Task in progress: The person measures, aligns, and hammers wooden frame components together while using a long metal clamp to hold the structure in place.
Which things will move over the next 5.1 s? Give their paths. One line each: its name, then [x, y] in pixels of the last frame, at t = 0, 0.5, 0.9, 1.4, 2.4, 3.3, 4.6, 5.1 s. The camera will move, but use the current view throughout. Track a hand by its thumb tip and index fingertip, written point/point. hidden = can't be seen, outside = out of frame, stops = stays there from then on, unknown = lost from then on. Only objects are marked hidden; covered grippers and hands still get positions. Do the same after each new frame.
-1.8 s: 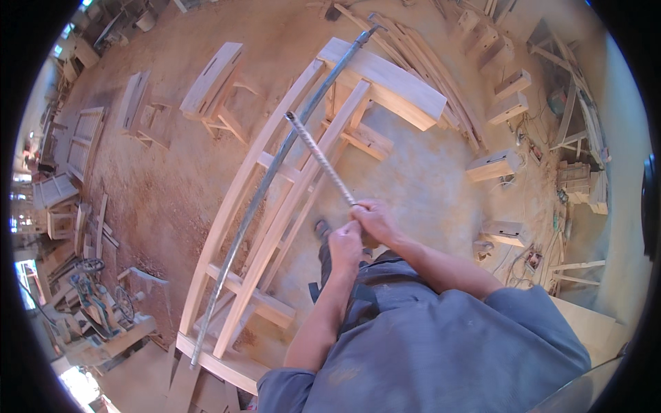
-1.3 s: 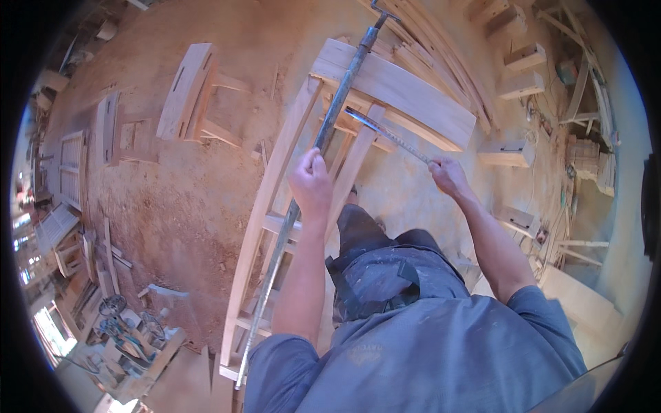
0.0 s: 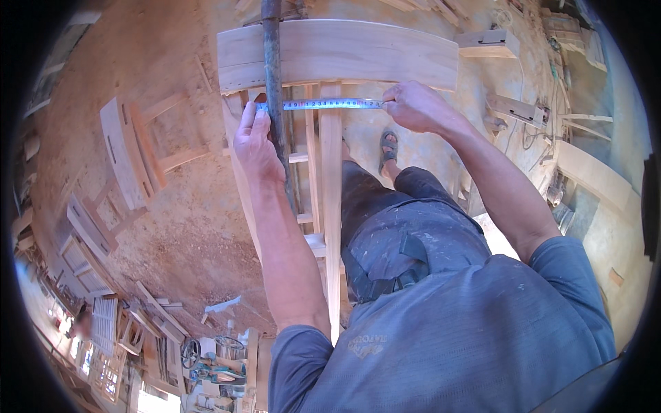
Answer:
yellow tape measure: [372, 104] [361, 106] [390, 148] [410, 304] hidden [409, 349] [226, 145] [231, 144]
wooden-handled hatchet: hidden hidden hidden hidden hidden [372, 349] [404, 141] [379, 160]
left hand: [259, 111]/[251, 102] [265, 112]/[258, 101] [310, 215]/[306, 202] [395, 310]/[402, 292] [414, 324]/[413, 320] [405, 347]/[395, 341] [234, 138]/[233, 137] [231, 138]/[233, 137]
right hand: [392, 106]/[394, 113] [380, 110]/[388, 116] [400, 161]/[399, 157] [393, 259]/[380, 249] [409, 324]/[404, 320] [390, 347]/[386, 340] [400, 139]/[407, 144] [376, 172]/[377, 179]

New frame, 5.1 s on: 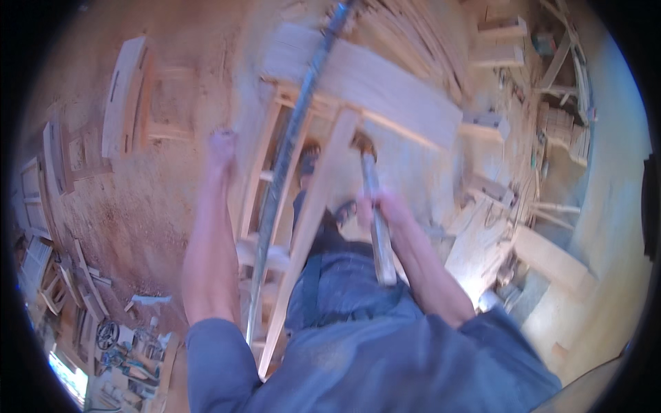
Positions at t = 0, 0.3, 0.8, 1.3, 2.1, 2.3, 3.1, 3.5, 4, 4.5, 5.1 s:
yellow tape measure: [231, 134] [234, 135] [223, 136] hidden hidden hidden hidden hidden hidden [252, 145] [372, 200]
wooden-handled hatchet: [372, 191] [387, 190] [379, 184] [394, 191] [447, 243] [356, 217] [374, 192] [383, 201] [406, 191] [440, 118] [428, 111]
left hand: [234, 129]/[235, 129] [244, 146]/[244, 149] [241, 143]/[242, 145] [227, 130]/[229, 134] [224, 111]/[229, 119] [226, 110]/[230, 119] [235, 116]/[238, 122] [244, 115]/[244, 120] [240, 102]/[234, 108] [247, 129]/[249, 121] [362, 185]/[376, 172]
right hand: [365, 201]/[365, 208] [376, 204]/[382, 210] [384, 196]/[385, 203] [393, 195]/[395, 199] [451, 234]/[447, 236] [378, 196]/[375, 196] [359, 196]/[364, 198] [366, 195]/[370, 199] [400, 234]/[404, 225] [440, 159]/[446, 131] [370, 223]/[379, 183]

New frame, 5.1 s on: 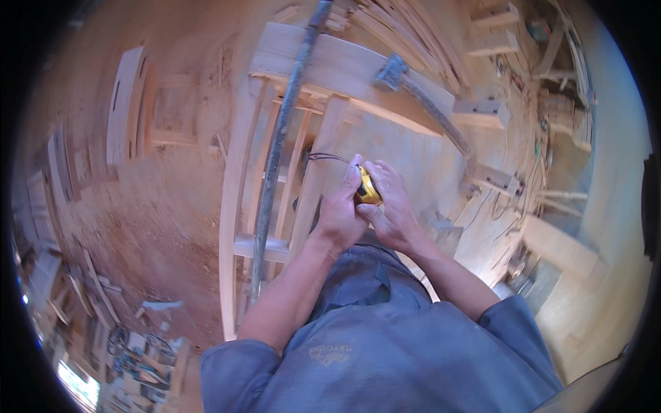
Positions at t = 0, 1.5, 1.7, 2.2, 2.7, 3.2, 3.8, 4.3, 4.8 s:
yellow tape measure: [367, 188] [425, 151] [424, 147] [429, 149] [427, 166] [387, 91] [339, 55] stops
wooden-handled hatchet: [421, 98] [421, 98] [421, 98] [421, 98] [421, 98] [421, 98] [431, 98] outside [267, 33]
left hand: [353, 171]/[367, 158] [271, 117]/[273, 109] [276, 112]/[284, 105] [277, 111]/[283, 103] [261, 113]/[255, 99] [266, 109]/[247, 80] [258, 164]/[239, 154] [253, 171]/[245, 167] [256, 168]/[246, 166]
right hand: [364, 209]/[369, 168] [431, 155]/[430, 154] [431, 152]/[429, 150] [433, 153]/[431, 152] [436, 172]/[437, 168] [388, 102]/[389, 70] [437, 118]/[438, 97] [390, 18]/[391, 11] [248, 33]/[237, 39]

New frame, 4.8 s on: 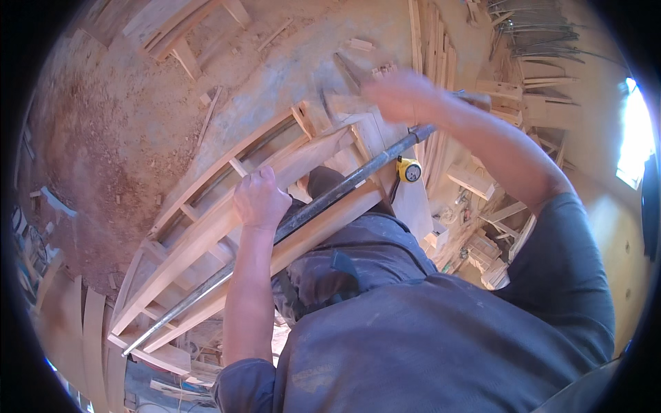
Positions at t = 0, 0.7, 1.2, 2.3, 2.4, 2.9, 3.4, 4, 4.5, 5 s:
yellow tape measure: [409, 170] [409, 170] [409, 170] [409, 170] [409, 170] [409, 170] [408, 153] [282, 273] [164, 350] [143, 353]
wooden-handled hatchet: [387, 101] [357, 101] [359, 107] [408, 93] [427, 124] [432, 209] [427, 269] [408, 248] [255, 270] [115, 307]
left hand: [275, 185]/[269, 177] [272, 185]/[271, 178] [276, 185]/[271, 177] [282, 180]/[283, 162] [302, 174]/[305, 145] [346, 153]/[357, 127] [415, 180]/[423, 171] [287, 280]/[277, 264] [163, 347]/[156, 346] [137, 348]/[138, 352]
right hand: [381, 90]/[365, 78] [373, 99]/[357, 92] [383, 114]/[377, 111] [412, 118]/[415, 105] [413, 148]/[419, 139] [415, 227]/[429, 223] [407, 277]/[417, 276] [388, 260]/[396, 260] [246, 307]/[249, 294] [121, 336]/[115, 324]

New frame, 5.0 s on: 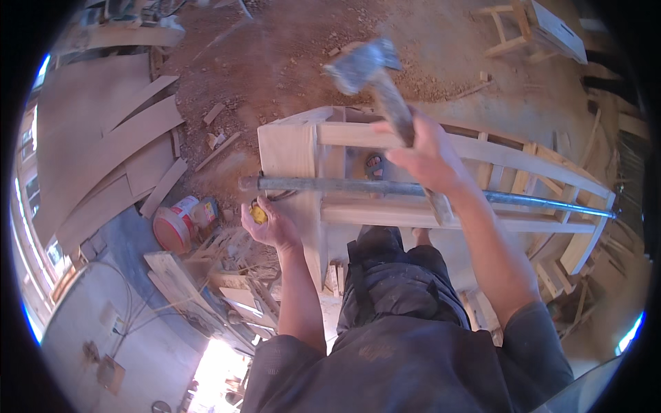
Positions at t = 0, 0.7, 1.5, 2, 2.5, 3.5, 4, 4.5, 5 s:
yellow tape measure: [259, 213] [268, 223] [248, 186] [232, 173] [222, 174] [347, 270] [349, 269] [336, 201] [329, 167]
wooden-handled hatchet: [395, 112] [361, 114] [401, 276] [406, 299] [367, 270] [389, 184] stops
left hand: [261, 199]/[245, 205] [267, 203]/[256, 207] [260, 185]/[244, 188] [258, 179]/[239, 180] [260, 182]/[235, 176] [368, 281]/[372, 274] [354, 263]/[366, 251] [369, 209]/[398, 177] [359, 196]/[373, 159]
right hand: [398, 150]/[391, 125] [346, 133]/[346, 115] [403, 304]/[409, 289] [405, 292]/[403, 296] [368, 266]/[365, 270] [386, 274]/[372, 270] [352, 273]/[351, 268] [351, 212]/[348, 213] [346, 180]/[343, 178]

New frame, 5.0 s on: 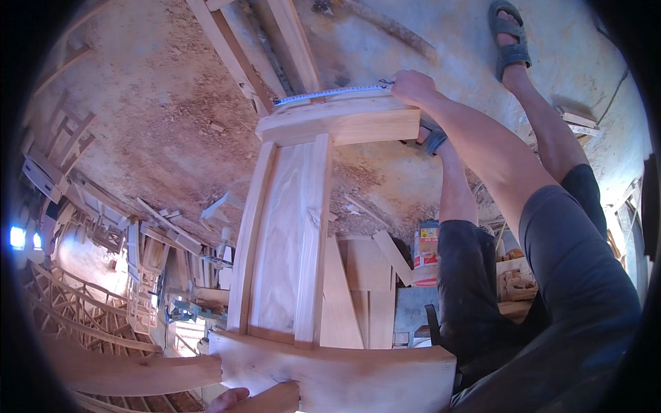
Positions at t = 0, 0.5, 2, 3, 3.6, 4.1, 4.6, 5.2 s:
yellow tape measure: [390, 86] [379, 84] [453, 88] stops
wooden-handled hatchet: [382, 23] [382, 23] [378, 21] [481, 91] [434, 97] [419, 93] [333, 112] [395, 114]
left hand: [255, 391]/[199, 369] [247, 379]/[199, 357] unknown
right hand: [399, 87]/[397, 88] [383, 84]/[383, 83] [405, 36]/[405, 19] [450, 97]/[448, 101] [408, 105]/[407, 111] [390, 109]/[394, 114] [312, 146]/[313, 140] [348, 133]/[349, 137]

